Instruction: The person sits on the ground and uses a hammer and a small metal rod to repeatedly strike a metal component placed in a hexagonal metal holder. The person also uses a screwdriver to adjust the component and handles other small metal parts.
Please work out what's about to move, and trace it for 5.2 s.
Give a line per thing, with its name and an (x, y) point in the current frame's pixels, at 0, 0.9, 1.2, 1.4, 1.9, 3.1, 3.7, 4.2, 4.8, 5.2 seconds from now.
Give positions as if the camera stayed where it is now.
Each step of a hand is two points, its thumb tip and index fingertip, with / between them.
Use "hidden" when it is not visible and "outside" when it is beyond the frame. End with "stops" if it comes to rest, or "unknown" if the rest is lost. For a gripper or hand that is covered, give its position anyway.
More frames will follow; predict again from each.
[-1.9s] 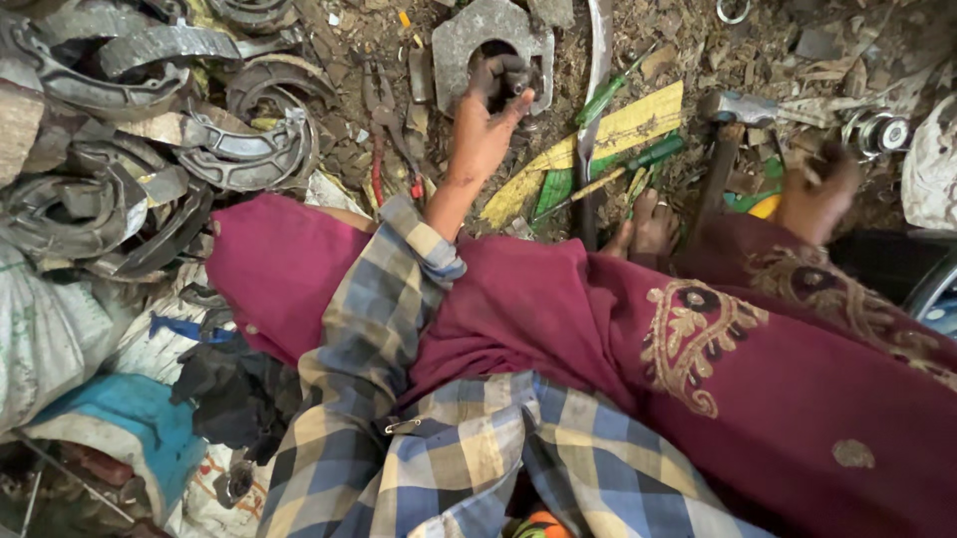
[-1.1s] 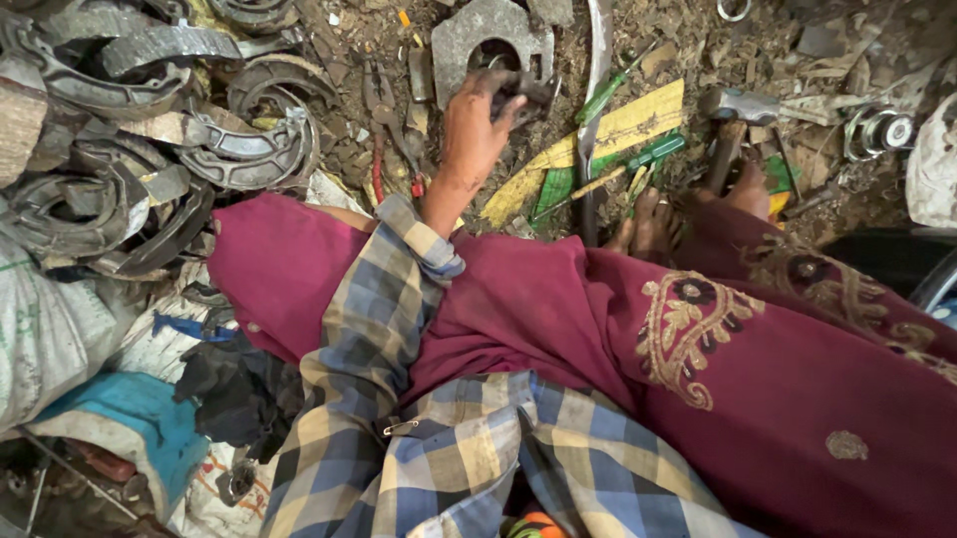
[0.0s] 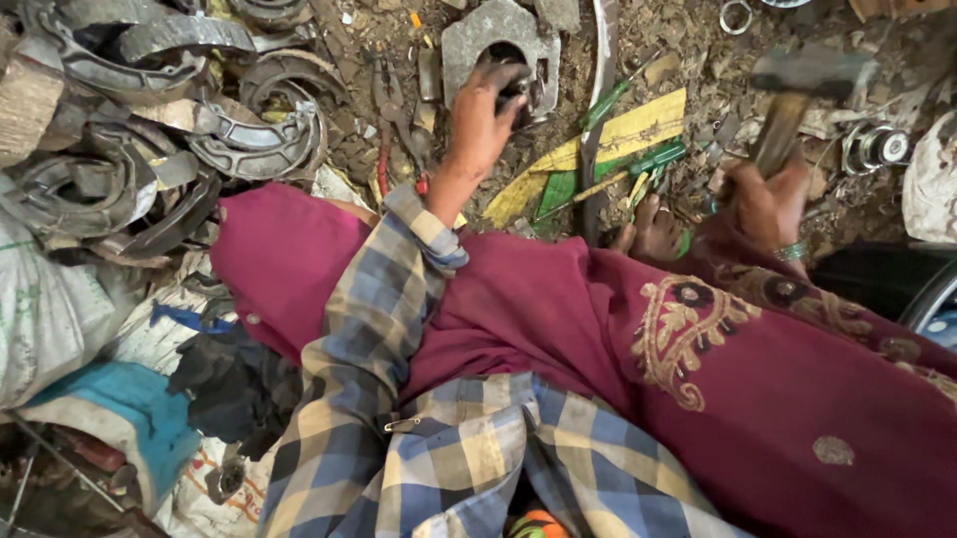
small dark metal component: (511, 85) (522, 103) (529, 104) (529, 101) (534, 103) (540, 115) (535, 94) (533, 100) (519, 106) (519, 105)
hammer with wooden handle: (792, 105) (643, 124) (593, 117) (620, 100) (643, 89) (625, 116) (592, 141) (591, 141) (593, 142) (612, 125)
left hand: (523, 100)/(520, 68) (545, 147)/(523, 81) (540, 134)/(531, 76) (552, 138)/(529, 79) (552, 143)/(534, 82) (538, 142)/(531, 70) (552, 124)/(531, 63) (537, 115)/(531, 69) (517, 124)/(515, 86) (513, 119)/(511, 85)
right hand: (742, 165)/(760, 151) (629, 179)/(671, 132) (608, 169)/(629, 130) (615, 161)/(653, 111) (630, 157)/(669, 109) (625, 183)/(652, 156) (594, 200)/(623, 163) (595, 200)/(622, 161) (599, 195)/(623, 160) (611, 176)/(644, 136)

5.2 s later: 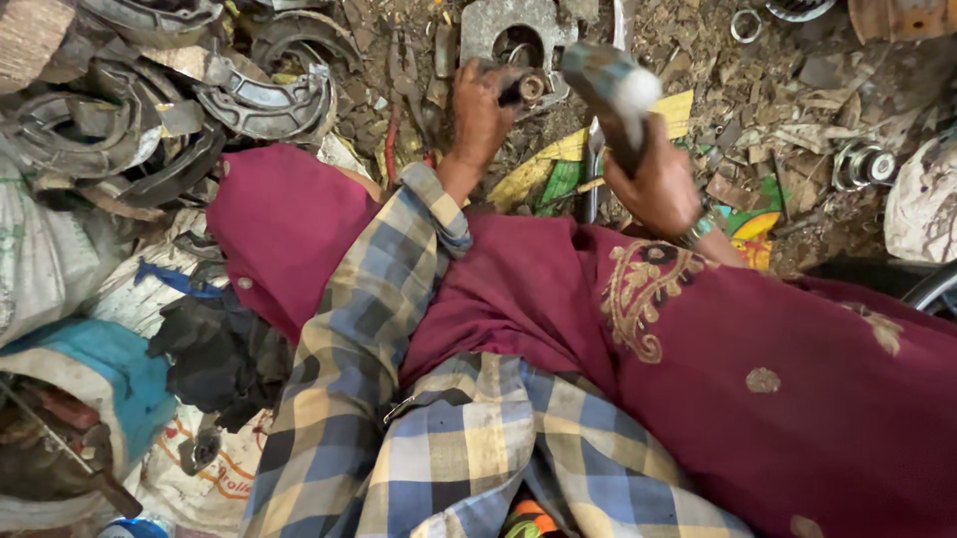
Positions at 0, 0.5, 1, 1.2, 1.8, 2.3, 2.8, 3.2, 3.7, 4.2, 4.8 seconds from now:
small dark metal component: (526, 88) (530, 85) (529, 84) (532, 84) (521, 44) (548, 70) (585, 111) (598, 145) (599, 151) (609, 148) (604, 143)
hammer with wooden handle: (618, 105) (676, 75) (712, 79) (605, 111) (592, 141) (586, 137) (604, 139) stops
left hand: (519, 102)/(521, 68) (521, 101)/(520, 69) (519, 101)/(518, 73) (520, 88)/(515, 71) (527, 61)/(517, 25) (529, 72)/(538, 45) (584, 122)/(591, 70) (603, 165)/(613, 104) (605, 170)/(615, 114) (613, 170)/(621, 127) (605, 164)/(613, 122)
right hand: (609, 162)/(642, 126) (631, 139)/(673, 99) (641, 136)/(679, 111) (596, 171)/(620, 127) (598, 211)/(609, 167) (598, 209)/(606, 164) (632, 144)/(637, 125) (620, 145)/(631, 130) (622, 149)/(637, 138) (662, 133)/(670, 146) (630, 144)/(636, 135)

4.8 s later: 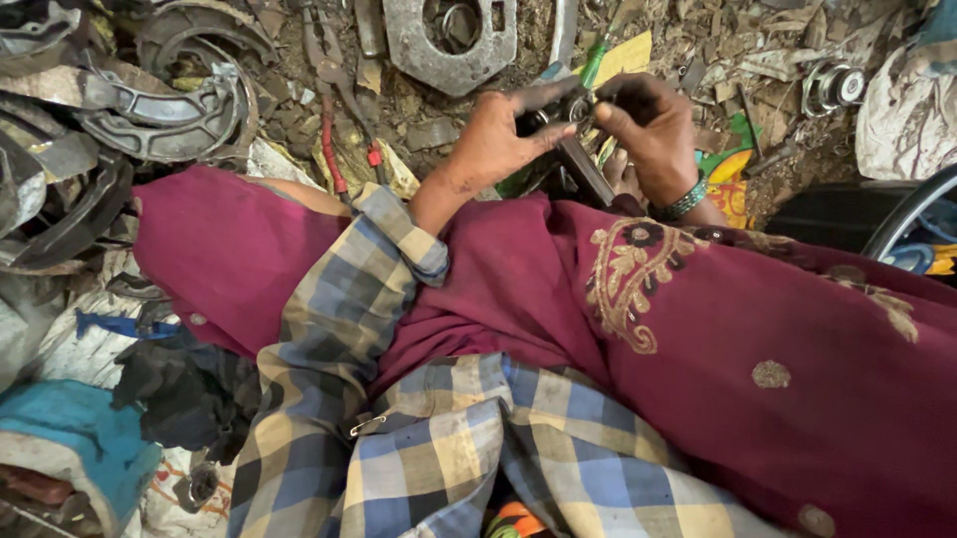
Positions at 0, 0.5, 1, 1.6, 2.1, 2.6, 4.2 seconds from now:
small dark metal component: (568, 109) (565, 103) (566, 94) (571, 101) (527, 71) (487, 43) (461, 41)
left hand: (573, 132)/(576, 85) (569, 143)/(584, 90) (565, 107)/(568, 68) (568, 112)/(577, 89) (541, 93)/(519, 29) (498, 67)/(475, 12) (477, 66)/(456, 10)
right hand: (596, 108)/(602, 95) (600, 115)/(605, 112) (597, 112)/(603, 102) (590, 119)/(597, 104) (603, 98)/(601, 83) (597, 122)/(590, 93) outside

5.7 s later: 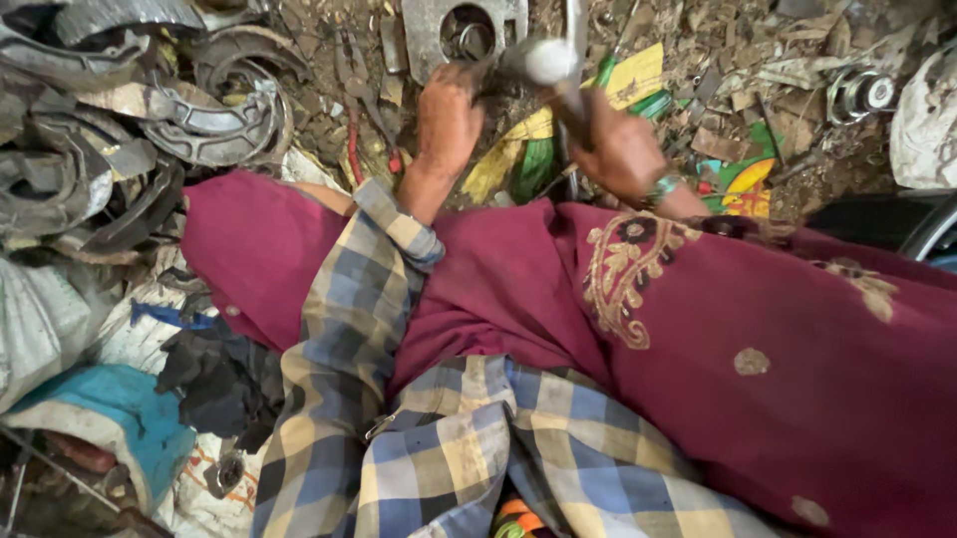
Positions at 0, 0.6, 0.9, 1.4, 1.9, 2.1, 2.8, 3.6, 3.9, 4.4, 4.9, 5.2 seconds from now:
small dark metal component: (481, 78) (486, 80) (500, 69) (503, 67) (503, 73) (504, 67) (505, 67) (507, 60) (506, 58) (506, 59) (498, 40) (503, 45)
hammer with wooden handle: (553, 82) (545, 94) (585, 79) (576, 91) (581, 94) (596, 101) (576, 96) (604, 80) (559, 90) (620, 110) (597, 88) (588, 123)
left hand: (481, 102)/(482, 58) (482, 101)/(487, 64) (475, 87)/(480, 53) (480, 94)/(495, 63) (484, 96)/(492, 55) (488, 96)/(498, 66) (488, 84)/(503, 70) (478, 87)/(490, 67) (479, 85)/(488, 59) (475, 87)/(487, 64) (469, 66)/(473, 33) (483, 65)/(518, 28)
right hand: (577, 135)/(597, 97) (573, 139)/(588, 104) (576, 141)/(611, 95) (572, 148)/(608, 100) (575, 147)/(616, 104) (583, 147)/(626, 108) (589, 146)/(613, 106) (599, 135)/(637, 89) (587, 143)/(609, 103) (600, 142)/(615, 118) (602, 150)/(628, 107) (602, 183)/(622, 136)

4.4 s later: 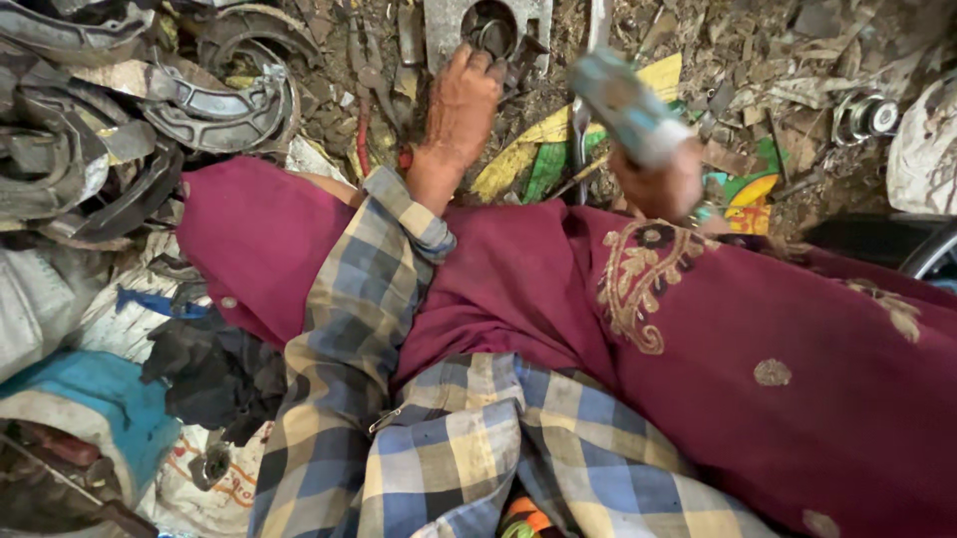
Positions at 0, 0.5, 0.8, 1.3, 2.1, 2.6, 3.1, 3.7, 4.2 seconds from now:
small dark metal component: (519, 57) (513, 38) (517, 43) (504, 41) (511, 53) (519, 61) (556, 113) (538, 90) (542, 83)
hammer with wooden handle: (631, 117) (607, 93) (595, 124) (560, 148) (544, 170) (548, 174) (626, 172) stops
left hand: (486, 83)/(499, 61) (483, 62)/(489, 29) (496, 62)/(534, 28) (492, 25)/outside (506, 34)/(503, 22) (510, 37)/(510, 29) (554, 89)/(548, 81) (555, 76)/(553, 68) (539, 60)/(548, 47)
right hand: (608, 147)/(623, 123) (608, 154)/(636, 113) (605, 187)/(627, 141) (590, 201)/(595, 159) (579, 219)/(579, 172) (584, 192)/(588, 173) (579, 143)/(583, 123) (594, 156)/(599, 148) (687, 88)/(692, 69)

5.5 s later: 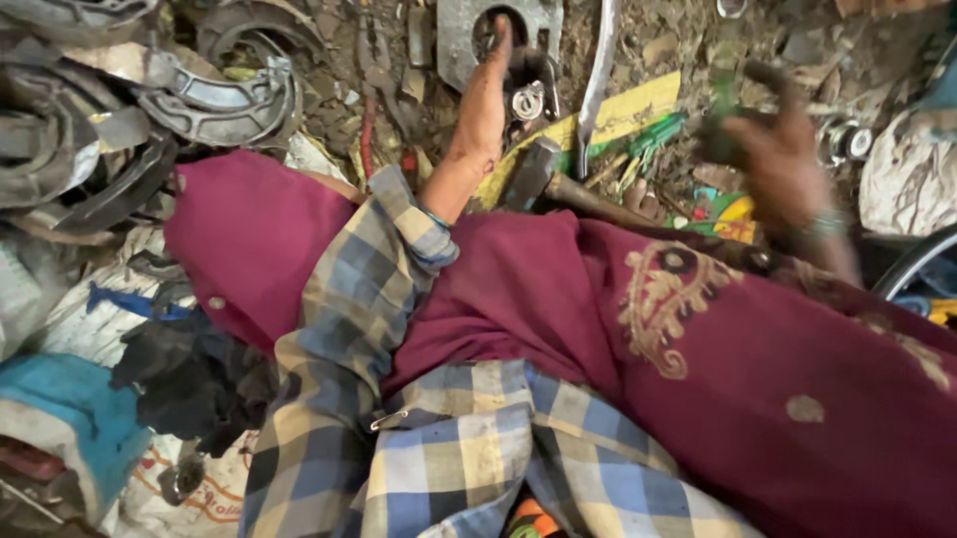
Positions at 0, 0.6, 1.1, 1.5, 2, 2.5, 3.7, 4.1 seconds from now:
small dark metal component: (531, 93) (632, 21) (623, 78) (639, 97) (634, 77) (631, 74) (655, 88) (631, 84)
green-handled screwdriver: (722, 105) (779, 224) (747, 173) (740, 153) (748, 167) (745, 163) (706, 133) (840, 85)
left hand: (496, 39)/(525, 54) outside (590, 31)/(632, 52) (610, 47)/(640, 50) (602, 33)/(634, 33) (605, 26)/(630, 16) (637, 32)/(655, 48) (634, 37)/(647, 46)
right hand: (732, 128)/(753, 80) (825, 281)/(831, 215) (769, 228)/(766, 164) (754, 197)/(756, 131) (763, 208)/(758, 145) (763, 200)/(761, 131) (738, 144)/(709, 194) (831, 128)/(850, 115)

